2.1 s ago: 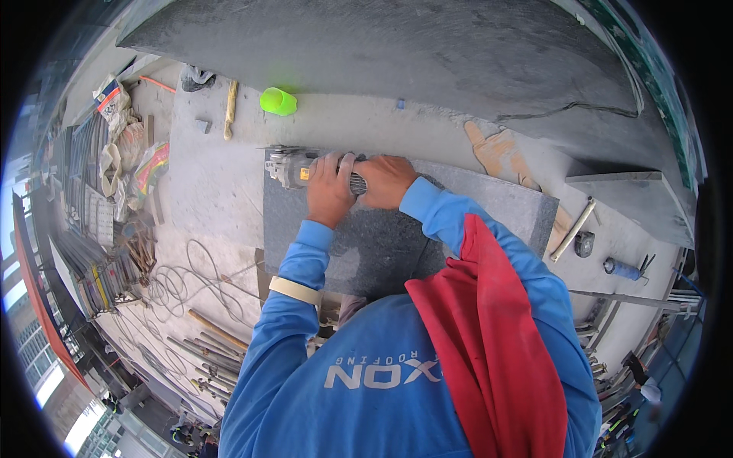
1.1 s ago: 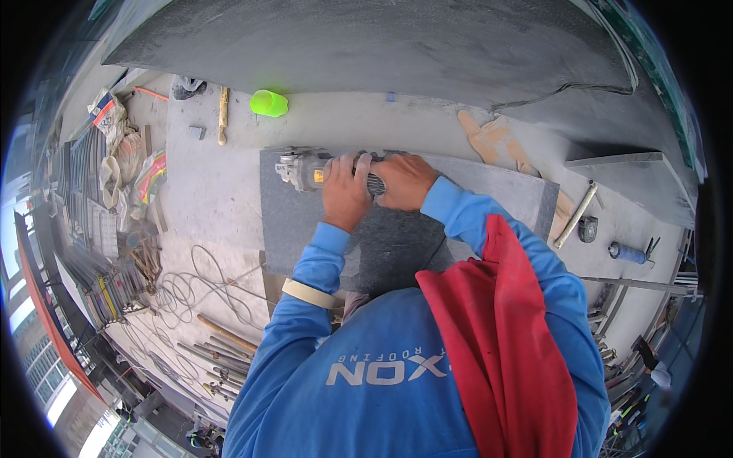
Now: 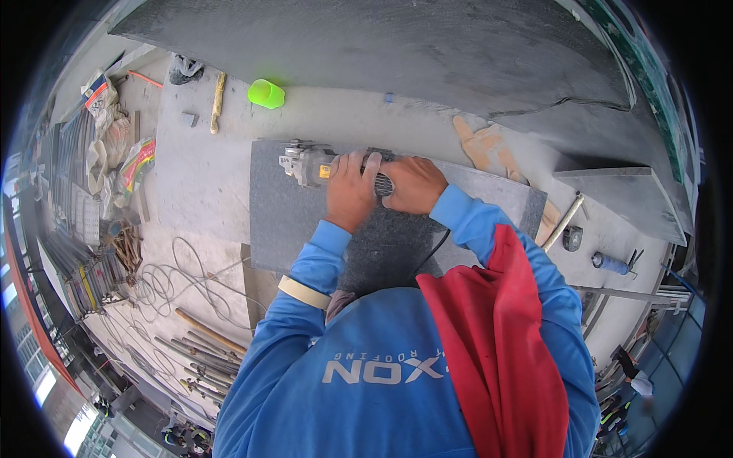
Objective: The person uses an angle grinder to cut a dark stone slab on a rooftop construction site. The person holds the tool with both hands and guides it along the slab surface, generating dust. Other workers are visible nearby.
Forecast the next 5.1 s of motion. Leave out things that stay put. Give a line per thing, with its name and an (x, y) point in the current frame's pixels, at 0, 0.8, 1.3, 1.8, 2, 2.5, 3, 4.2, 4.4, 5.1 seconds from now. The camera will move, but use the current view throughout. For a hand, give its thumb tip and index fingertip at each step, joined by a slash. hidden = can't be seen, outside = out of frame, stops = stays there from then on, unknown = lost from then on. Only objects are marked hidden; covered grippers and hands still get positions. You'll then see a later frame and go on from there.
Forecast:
gray corded angle grinder: (325, 167) (309, 164) (332, 168) (303, 161) (297, 161) (333, 169) (303, 163) (301, 167) (299, 162) (327, 168)
left hand: (371, 178)/(376, 155) (354, 177)/(357, 151) (379, 181)/(385, 156) (347, 173)/(349, 148) (342, 172)/(343, 147) (381, 181)/(387, 157) (351, 173)/(350, 149) (347, 178)/(346, 151) (347, 175)/(344, 147) (373, 178)/(378, 154)
right hand: (390, 198)/(386, 177) (371, 192)/(366, 172) (398, 201)/(396, 181) (363, 190)/(360, 172) (359, 187)/(354, 170) (400, 200)/(396, 182) (366, 190)/(360, 171) (365, 193)/(354, 173) (363, 188)/(352, 167) (392, 198)/(388, 179)

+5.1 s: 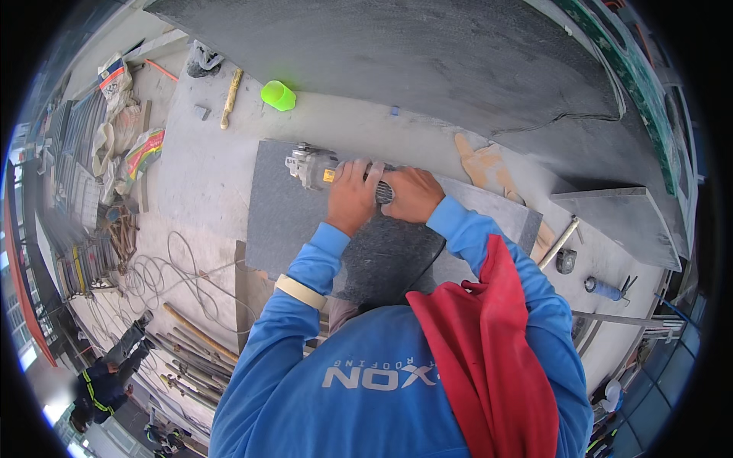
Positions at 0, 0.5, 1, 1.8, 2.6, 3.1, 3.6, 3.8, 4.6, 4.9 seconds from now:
gray corded angle grinder: (330, 172) (306, 164) (352, 176) (309, 164) (328, 167) (336, 170) (346, 174) (332, 169) (360, 177) (347, 175)
left hand: (373, 186)/(380, 163) (349, 181)/(350, 154) (395, 194)/(402, 168) (352, 182)/(355, 155) (371, 183)/(377, 161) (380, 187)/(385, 166) (391, 191)/(397, 169) (378, 186)/(382, 163) (399, 195)/(408, 170) (390, 191)/(399, 167)
right hand: (390, 207)/(387, 188) (362, 195)/(359, 177) (409, 213)/(406, 190) (366, 197)/(364, 178) (385, 202)/(382, 182) (392, 208)/(391, 188) (404, 212)/(401, 190) (389, 205)/(386, 186) (417, 215)/(414, 195) (407, 211)/(405, 191)

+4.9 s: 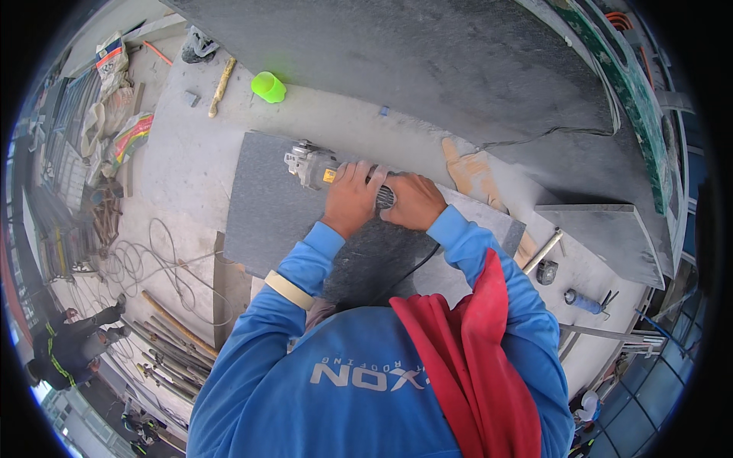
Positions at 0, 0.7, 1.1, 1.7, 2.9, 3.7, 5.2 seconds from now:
gray corded angle grinder: (330, 172) (300, 162) (344, 176) (312, 165) (317, 167) (347, 176) (329, 171)
left hand: (372, 191)/(383, 167) (342, 181)/(349, 155) (385, 195)/(396, 173) (353, 184)/(361, 160) (356, 184)/(367, 161) (388, 195)/(398, 174) (370, 190)/(379, 168)
right hand: (387, 212)/(387, 192) (355, 199)/(354, 179) (399, 219)/(397, 198) (367, 205)/(364, 187) (371, 206)/(368, 185) (402, 219)/(400, 196) (386, 212)/(384, 191)

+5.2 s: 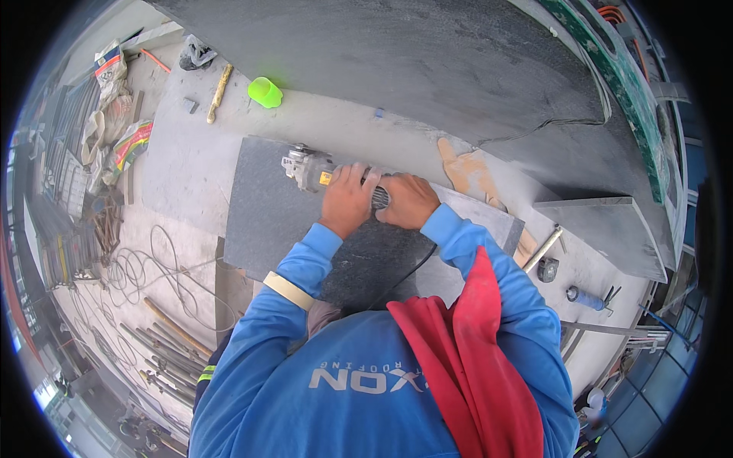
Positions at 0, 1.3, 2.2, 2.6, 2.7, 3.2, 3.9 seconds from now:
gray corded angle grinder: (326, 174) (322, 172) (348, 181) (316, 169) (311, 166) (361, 184) (315, 167)
left hand: (367, 192)/(375, 170) (364, 189)/(372, 167) (391, 198)/(401, 177) (357, 188)/(364, 163) (353, 187)/(360, 162) (402, 203)/(412, 182) (357, 189)/(364, 161)
right hand: (383, 213)/(381, 192) (378, 210)/(376, 190) (406, 222)/(404, 201) (370, 207)/(370, 188) (366, 205)/(367, 187) (415, 228)/(416, 205) (370, 206)/(369, 188)

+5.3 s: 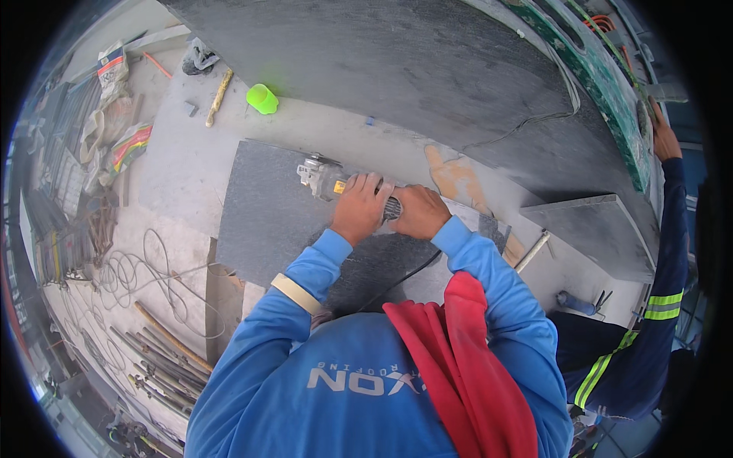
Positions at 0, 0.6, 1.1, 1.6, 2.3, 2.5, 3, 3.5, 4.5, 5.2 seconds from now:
gray corded angle grinder: (340, 183) (329, 179) (331, 179) (347, 187) (322, 176) (353, 187) (336, 182) (326, 177) (321, 176) (351, 192)
left hand: (381, 203)/(389, 181) (368, 195)/(377, 175) (370, 200)/(380, 176) (387, 206)/(397, 184) (362, 198)/(368, 172) (391, 207)/(401, 184) (375, 201)/(385, 178) (367, 200)/(375, 173) (361, 198)/(368, 171) (390, 214)/(401, 189)
right hand: (393, 223)/(393, 202) (382, 217)/(380, 196) (385, 220)/(385, 201) (400, 228)/(399, 209) (375, 214)/(368, 192) (406, 228)/(404, 208) (389, 220)/(388, 201) (380, 217)/(377, 195) (374, 214)/(369, 193) (407, 231)/(400, 208)

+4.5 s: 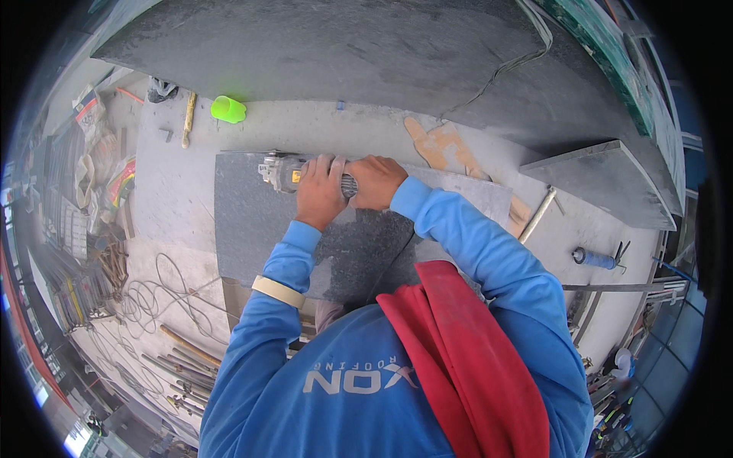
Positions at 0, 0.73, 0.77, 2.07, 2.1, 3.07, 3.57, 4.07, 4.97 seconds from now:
gray corded angle grinder: (298, 173) (331, 183) (329, 182) (329, 178) (327, 178) (347, 180) (325, 178) (312, 175) (330, 177)
left hand: (345, 186)/(344, 158) (377, 197)/(383, 170) (375, 197)/(380, 169) (374, 194)/(376, 165) (372, 194)/(374, 164) (392, 194)/(397, 167) (370, 189)/(374, 164) (357, 187)/(357, 160) (371, 187)/(376, 163)
right hand: (360, 201)/(351, 180) (397, 213)/(386, 190) (395, 212)/(383, 189) (394, 208)/(382, 185) (391, 208)/(380, 184) (412, 211)/(402, 186) (389, 207)/(381, 185) (374, 202)/(368, 182) (392, 203)/(388, 186)

